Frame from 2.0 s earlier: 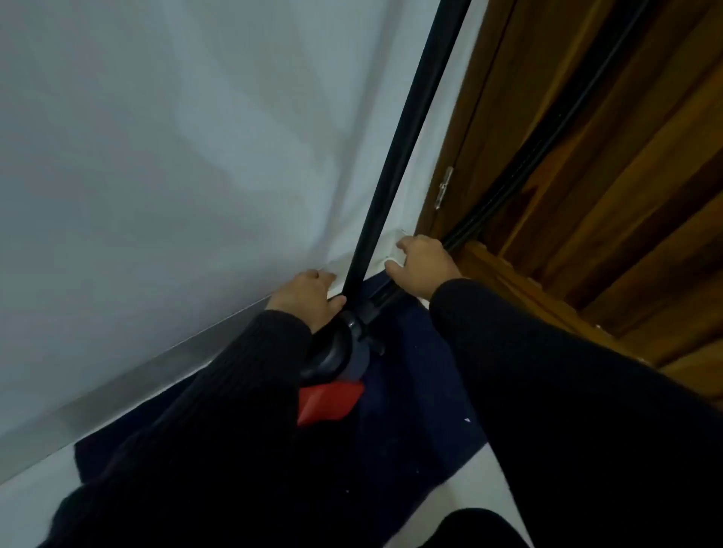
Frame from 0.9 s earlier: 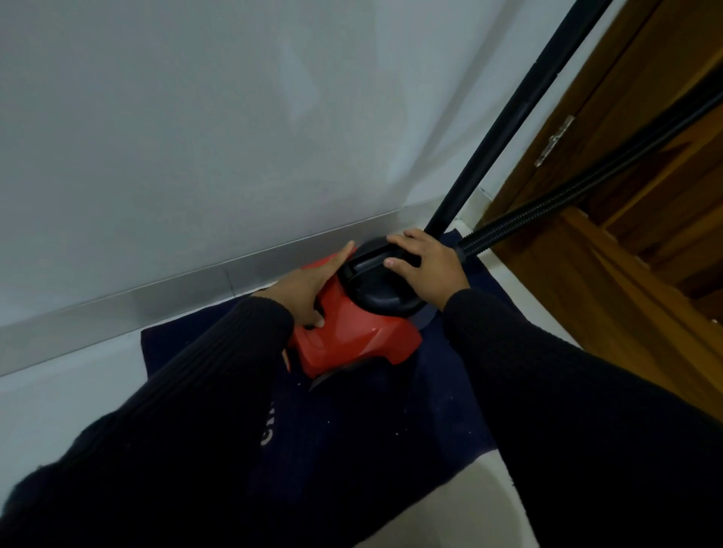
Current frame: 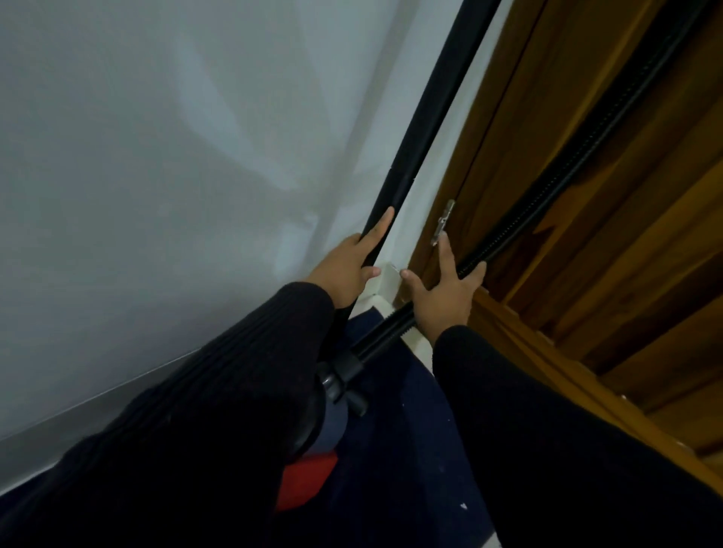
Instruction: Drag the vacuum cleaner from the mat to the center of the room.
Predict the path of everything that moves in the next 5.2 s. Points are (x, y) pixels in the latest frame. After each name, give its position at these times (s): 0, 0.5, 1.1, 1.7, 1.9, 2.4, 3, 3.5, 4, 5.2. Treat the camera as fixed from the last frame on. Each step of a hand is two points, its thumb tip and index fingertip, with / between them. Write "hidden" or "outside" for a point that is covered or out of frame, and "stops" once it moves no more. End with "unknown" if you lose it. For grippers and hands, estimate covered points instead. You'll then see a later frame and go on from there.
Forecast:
red and black vacuum canister: (307, 446) (307, 446) (307, 446) (307, 446) (307, 446) (307, 446) (307, 446) (218, 476) (210, 474) outside
black vacuum wand with hose: (409, 158) (413, 137) (440, 132) (432, 96) (436, 94) (422, 73) (415, 78) (297, 80) (306, 116) (312, 95)
left hand: (379, 266)/(389, 203) (366, 265)/(379, 205) (370, 267)/(378, 209) (373, 265)/(377, 206) (373, 267)/(378, 206) (362, 269)/(367, 206) (308, 367)/(303, 303) (247, 436)/(244, 364) (153, 495)/(207, 399) (210, 455)/(233, 425)
right hand: (407, 267)/(447, 232) (406, 203)/(456, 165) (384, 159)/(429, 79) (409, 101)/(501, 14) (390, 112)/(449, 36) (390, 103)/(437, 19) (377, 109)/(404, 27) (241, 182)/(208, 81) (216, 189)/(191, 92) (232, 59)/outside

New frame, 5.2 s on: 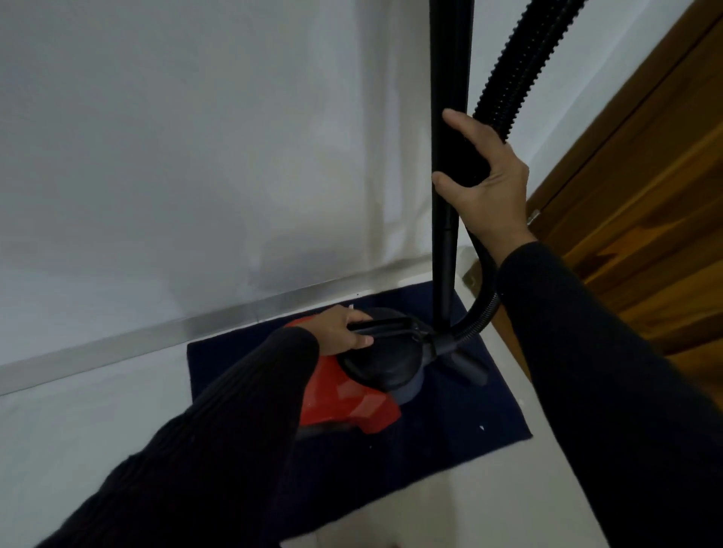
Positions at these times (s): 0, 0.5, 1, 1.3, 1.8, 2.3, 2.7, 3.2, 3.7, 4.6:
red and black vacuum canister: (356, 373) outside hidden hidden hidden hidden hidden hidden hidden hidden
left hand: (369, 342)/(376, 332) (428, 449)/(460, 386) unknown

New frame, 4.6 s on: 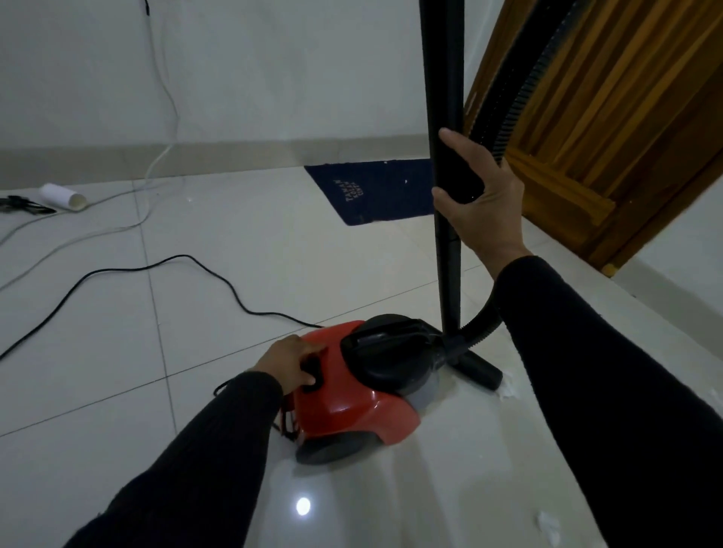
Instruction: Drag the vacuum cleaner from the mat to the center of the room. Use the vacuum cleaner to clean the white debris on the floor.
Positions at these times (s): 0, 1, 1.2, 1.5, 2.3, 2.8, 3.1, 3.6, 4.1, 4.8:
black vacuum wand with hose: (447, 141) (422, 148) (419, 150) (425, 146) (423, 160) (414, 135) (418, 90) (457, 8) outside outside
left hand: (312, 380)/(326, 346) (307, 379)/(330, 326) (309, 379)/(329, 328) (310, 377)/(330, 332) (310, 371)/(347, 330) (395, 145)/(383, 108) (425, 32)/outside outside outside outside
right hand: (435, 188)/(445, 133) (416, 193)/(421, 141) (414, 194)/(419, 140) (420, 193)/(427, 134) (416, 196)/(423, 143) (415, 199)/(424, 135) (436, 161)/(483, 71) outside unknown

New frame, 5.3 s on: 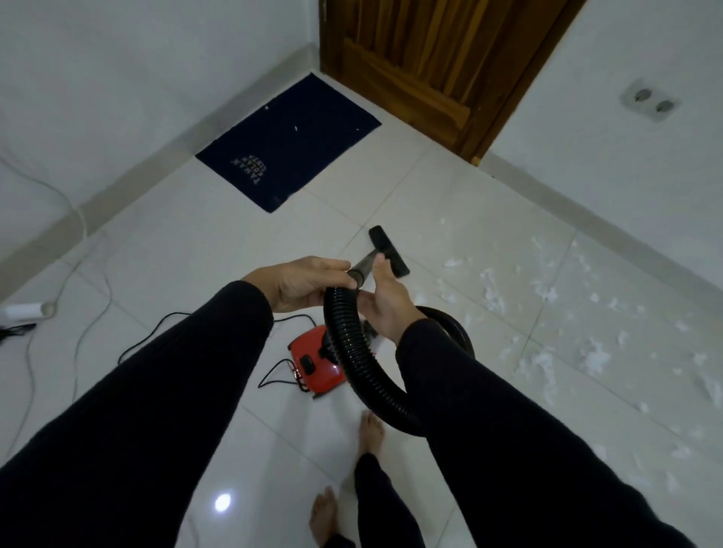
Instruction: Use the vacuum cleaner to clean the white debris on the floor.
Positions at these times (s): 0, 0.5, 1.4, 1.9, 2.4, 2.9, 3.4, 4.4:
black vacuum wand with hose: (361, 271) (368, 255) (391, 215) (434, 187) (467, 166) (482, 167) (491, 184) (442, 259)
left hand: (356, 287)/(357, 280) (359, 283)/(367, 277) (379, 241)/(372, 221) (426, 215)/(418, 197) (468, 185)/(455, 175) (486, 186)/(473, 175) (493, 206)/(478, 195) (429, 304)/(425, 276)
right hand: (374, 251)/(371, 264) (350, 251)/(369, 263) (383, 225)/(392, 235) (420, 195)/(430, 202) (455, 176)/(461, 181) (475, 176)/(471, 185) (479, 198)/(475, 203) (431, 270)/(437, 275)

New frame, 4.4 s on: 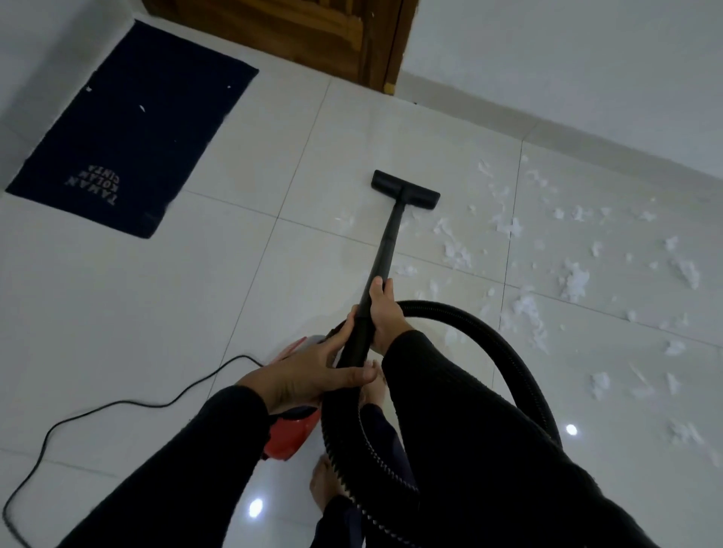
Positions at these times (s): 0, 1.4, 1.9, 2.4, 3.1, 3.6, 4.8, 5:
black vacuum wand with hose: (382, 266) (363, 459) outside outside outside outside (491, 351) (494, 317)
left hand: (379, 371)/(362, 307) outside outside outside outside outside (522, 467)/(466, 391) (525, 421)/(470, 354)
right hand: (371, 280)/(382, 277) (340, 454)/(351, 430) outside/(326, 517) outside outside outside/(412, 519) (475, 358)/(476, 347) (479, 327)/(479, 321)

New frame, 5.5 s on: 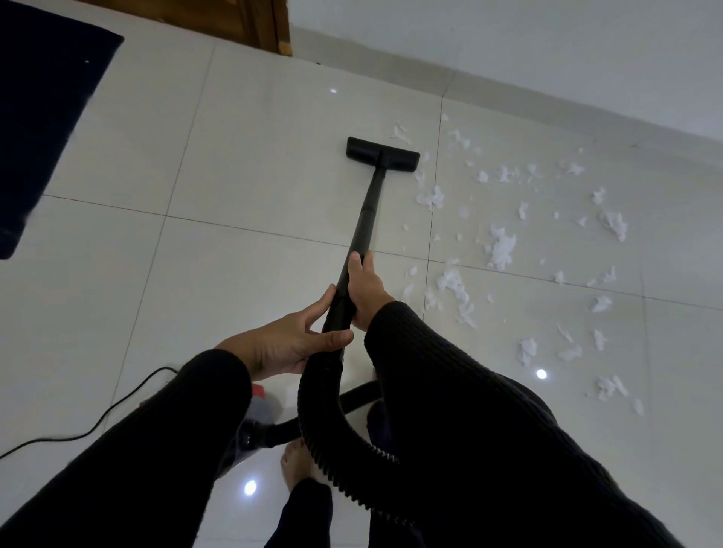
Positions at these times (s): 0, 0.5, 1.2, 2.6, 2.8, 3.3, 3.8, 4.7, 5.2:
black vacuum wand with hose: (361, 240) (405, 155) (431, 117) (451, 204) (446, 217) (436, 266) (448, 306) (456, 393) (437, 484)
left hand: (353, 334)/(340, 281) (421, 214)/(388, 191) (447, 168)/(421, 143) (453, 289)/(435, 240) (443, 312)/(430, 258) (436, 369)/(421, 306) (453, 430)/(429, 353) outside/(442, 453) outside
right hand: (354, 254)/(366, 248) (396, 172)/(397, 173) (425, 132)/(413, 149) (441, 219)/(434, 224) (436, 233)/(430, 237) (427, 274)/(414, 276) (435, 313)/(430, 305) (440, 390)/(431, 374) (421, 469)/(417, 445)

